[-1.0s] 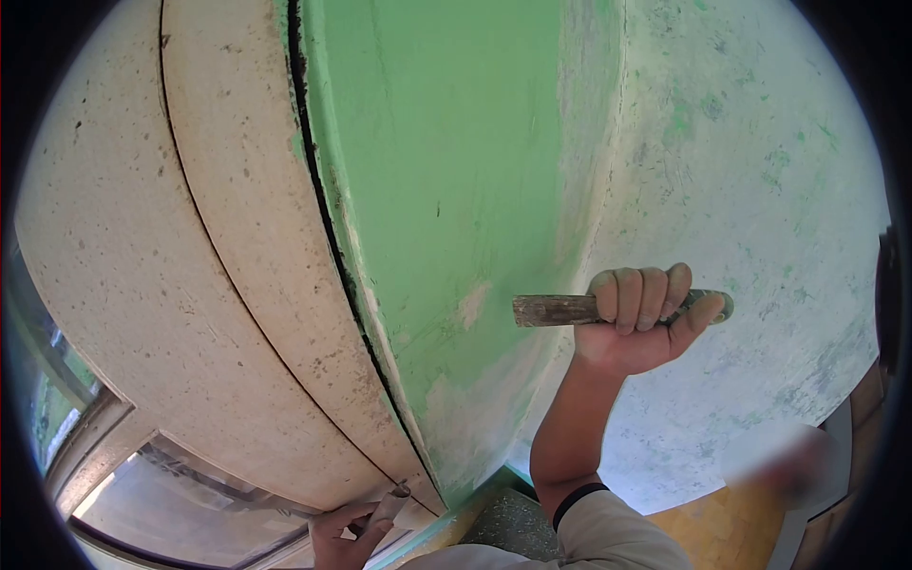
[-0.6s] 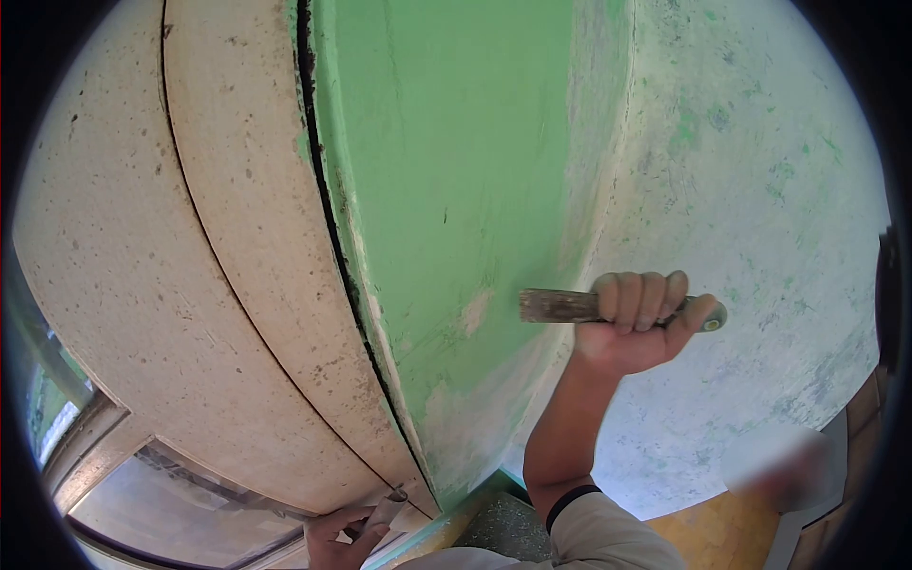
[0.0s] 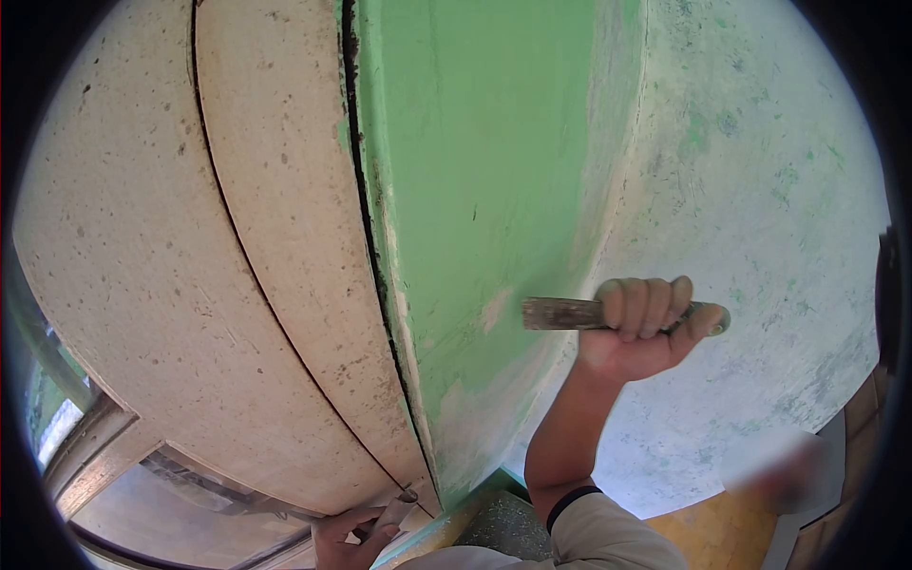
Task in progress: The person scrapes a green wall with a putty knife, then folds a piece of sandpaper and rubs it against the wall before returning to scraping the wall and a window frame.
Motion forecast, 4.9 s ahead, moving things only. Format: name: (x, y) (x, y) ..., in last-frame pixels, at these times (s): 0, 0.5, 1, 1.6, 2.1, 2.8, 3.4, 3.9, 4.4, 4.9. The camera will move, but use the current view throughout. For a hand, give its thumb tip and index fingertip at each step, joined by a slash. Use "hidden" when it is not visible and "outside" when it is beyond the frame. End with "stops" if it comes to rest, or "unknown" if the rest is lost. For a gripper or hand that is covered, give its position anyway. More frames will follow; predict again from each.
putty knife with green handle: (624, 315) (642, 314) (619, 316) (641, 311) (616, 312) (621, 318) (637, 334) (630, 324) (627, 319) (627, 316)
right hand: (719, 311)/(674, 324) (732, 311)/(692, 326) (716, 308)/(670, 321) (729, 306)/(686, 321) (704, 301)/(664, 319) (714, 313)/(671, 325) (732, 331)/(687, 344) (725, 327)/(680, 338) (713, 315)/(670, 329) (723, 313)/(680, 327)

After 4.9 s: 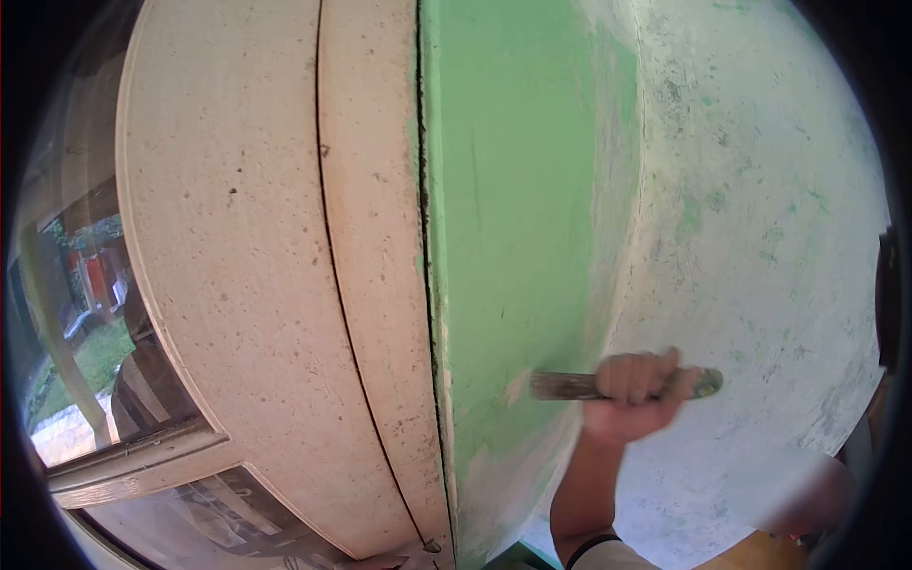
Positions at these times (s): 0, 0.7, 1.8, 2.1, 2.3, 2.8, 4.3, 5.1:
right hand: (708, 373)/(671, 389) (702, 356)/(671, 378) (693, 360)/(661, 382) (703, 359)/(673, 380) (707, 358)/(675, 382) (717, 367)/(683, 391) (701, 364)/(665, 387) (723, 376)/(688, 397)

